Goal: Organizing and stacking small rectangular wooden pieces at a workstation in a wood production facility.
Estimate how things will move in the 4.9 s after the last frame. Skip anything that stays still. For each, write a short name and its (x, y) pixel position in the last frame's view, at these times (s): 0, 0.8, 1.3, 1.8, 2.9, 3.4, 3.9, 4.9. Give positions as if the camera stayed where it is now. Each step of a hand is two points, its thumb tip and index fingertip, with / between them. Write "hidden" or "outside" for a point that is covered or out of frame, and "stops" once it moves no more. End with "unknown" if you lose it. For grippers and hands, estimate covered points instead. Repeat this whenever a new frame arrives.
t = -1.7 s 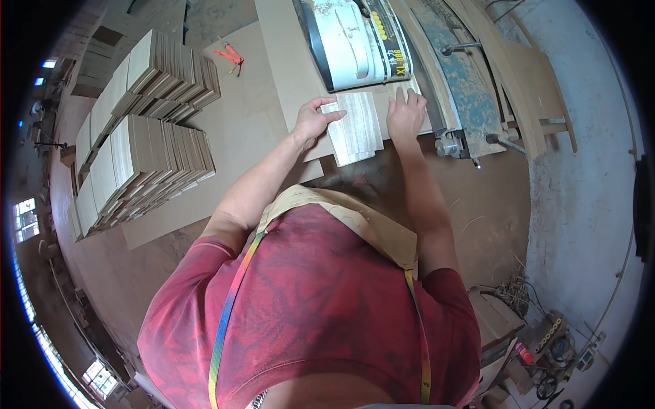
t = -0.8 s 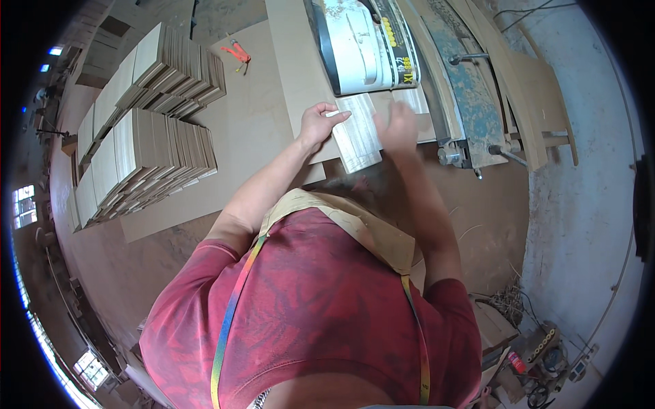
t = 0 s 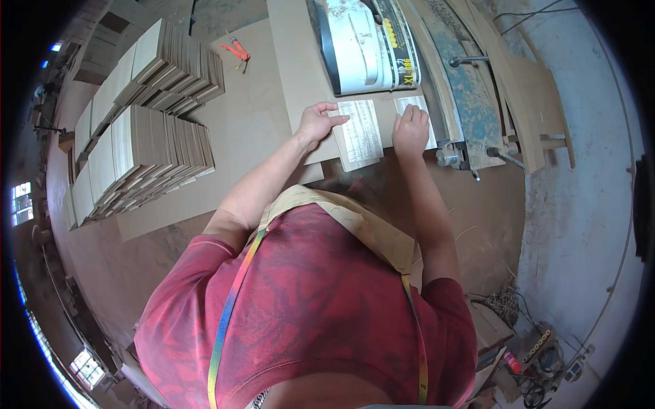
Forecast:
single thin wooden slat: hidden hidden hidden hidden (412, 117) (408, 95) hidden hidden
single thin wooden slat: hidden hidden hidden hidden hidden (366, 123) (411, 103) (409, 100)
left hand: (343, 122)/(340, 112) (349, 125)/(345, 115) (359, 124)/(355, 113) (355, 127)/(351, 115) (345, 120)/(344, 112) (347, 119)/(343, 111) (344, 116)/(341, 113) (344, 120)/(341, 118)
right hand: (400, 120)/(408, 109) (407, 125)/(416, 110) (406, 119)/(414, 103) (404, 109)/(413, 95) (400, 140)/(415, 126) (366, 140)/(377, 125) (398, 107)/(409, 98) (389, 115)/(400, 100)

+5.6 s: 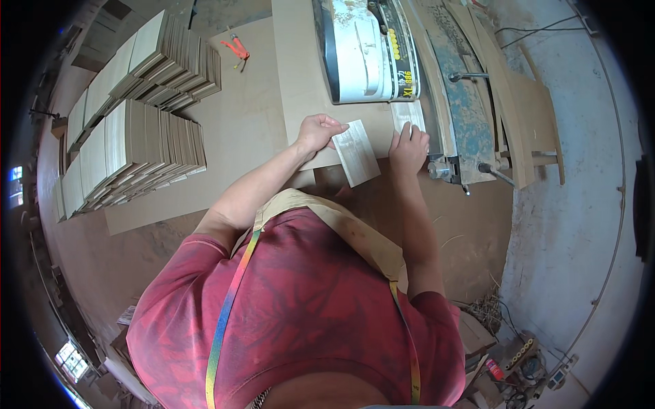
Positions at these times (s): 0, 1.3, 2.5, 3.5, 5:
left hand: (344, 128)/(339, 131) (288, 157)/(294, 162) (216, 257)/(220, 260) (200, 179)/(208, 172) (241, 160)/(259, 162)
right hand: (397, 134)/(408, 123) (402, 138)/(408, 128) (238, 186)/(241, 183) (226, 100)/(231, 103) (302, 95)/(296, 101)

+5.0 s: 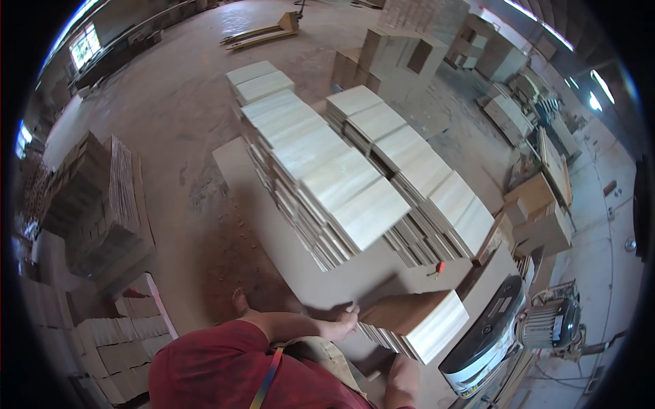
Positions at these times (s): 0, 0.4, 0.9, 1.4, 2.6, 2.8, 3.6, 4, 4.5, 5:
left hand: (351, 305)/(351, 316) (267, 268)/(273, 280) (199, 205)/(212, 214) (143, 222)/(146, 226) (226, 83)/(225, 85) (285, 67)/(284, 69) (361, 87)/(358, 88) (442, 135)/(440, 135) (475, 167)/(470, 169) (516, 236)/(513, 238)
right hand: (424, 327)/(415, 321) (363, 333)/(359, 335) (248, 242)/(255, 250) (203, 145)/(206, 150) (263, 112)/(258, 112) (279, 102)/(274, 102) (370, 115)/(367, 121) (394, 152)/(390, 148) (463, 212)/(457, 213) (513, 257)/(507, 260)

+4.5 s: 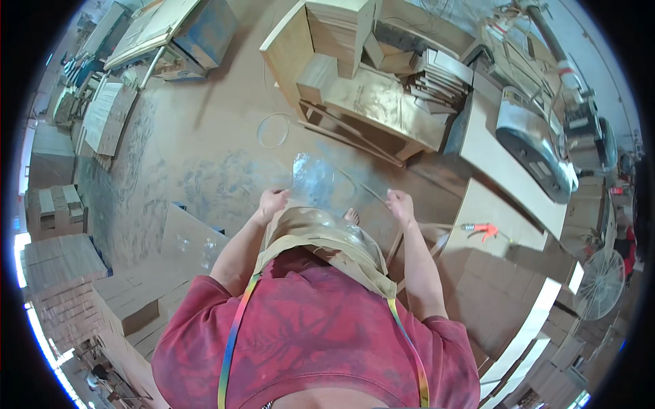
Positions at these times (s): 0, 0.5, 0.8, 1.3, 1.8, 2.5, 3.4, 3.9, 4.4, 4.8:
small stack of wooden slats: (396, 61) (396, 61) (396, 61) (394, 56) (385, 59) (394, 91) (492, 133) (453, 116) (321, 68) (320, 57)
left hand: (286, 189)/(289, 193) (376, 78)/(366, 77) (376, 68)/(365, 63) (381, 79)/(379, 66) (379, 84)/(375, 75) (373, 107)/(372, 104) (474, 139)/(485, 118) (442, 125)/(447, 115) (312, 97)/(317, 107) (307, 77)/(310, 84)
right hand: (388, 194)/(387, 198) (415, 85)/(411, 89) (411, 75)/(405, 79) (393, 62)/(396, 74) (390, 63)/(404, 69) (395, 105)/(404, 100) (476, 162)/(496, 171) (461, 144)/(464, 137) (333, 85)/(329, 88) (334, 86)/(336, 96)

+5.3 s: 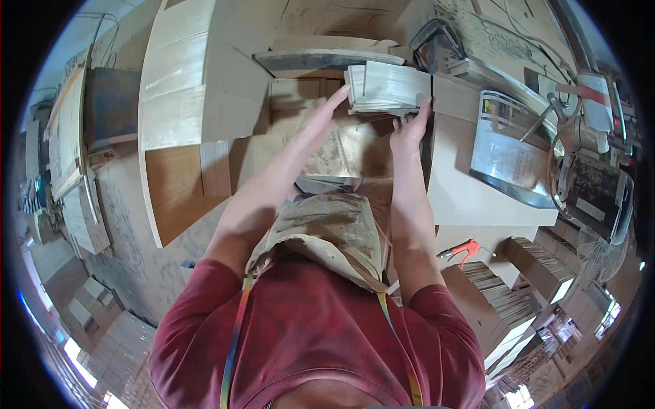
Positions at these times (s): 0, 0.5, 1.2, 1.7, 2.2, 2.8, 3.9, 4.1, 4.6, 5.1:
thick stack of wooden slats: (387, 88) (375, 97) (356, 100) (416, 193) (465, 204) (471, 205) (467, 200) (467, 200) (353, 213) (223, 218)
left hand: (342, 94)/(334, 103) (359, 91)/(358, 92) (335, 106)/(334, 95) (384, 202)/(391, 133) (418, 211)/(464, 155) (426, 210)/(464, 151) (423, 212)/(460, 157) (427, 212)/(463, 157) (341, 221)/(337, 176) (220, 225)/(233, 210)
right hand: (427, 101)/(413, 100) (402, 119)/(397, 124) (379, 111)/(390, 112) (408, 231)/(432, 189) (428, 226)/(484, 209) (440, 235)/(494, 211) (489, 242)/(481, 204) (487, 239)/(479, 202) (385, 217)/(380, 186) (252, 185)/(255, 174)

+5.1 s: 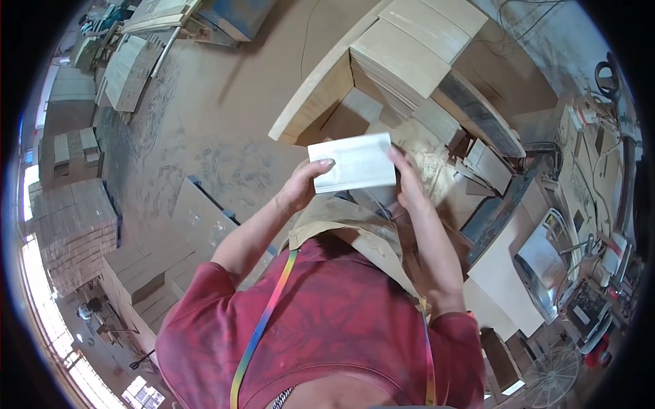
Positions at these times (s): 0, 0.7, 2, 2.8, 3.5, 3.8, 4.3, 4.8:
thick stack of wooden slats: (352, 164) (361, 114) (404, 120) stops
uneven stack of wooden slats: (487, 167) (487, 167) (484, 167) (471, 172) (459, 186) (492, 217) (514, 275) (513, 269)
left hand: (331, 167)/(340, 163) (327, 130)/(336, 130) (469, 151)/(447, 150) (471, 173)/(454, 171) (446, 176)/(432, 169) (457, 202)/(466, 185) (487, 258)/(526, 240) (478, 257)/(522, 231)
right hand: (384, 157)/(380, 151) (361, 112)/(365, 108) (495, 174)/(490, 179) (482, 180)/(474, 194) (461, 199)/(451, 203) (469, 239)/(488, 232) (475, 283)/(507, 292) (476, 272)/(510, 282)

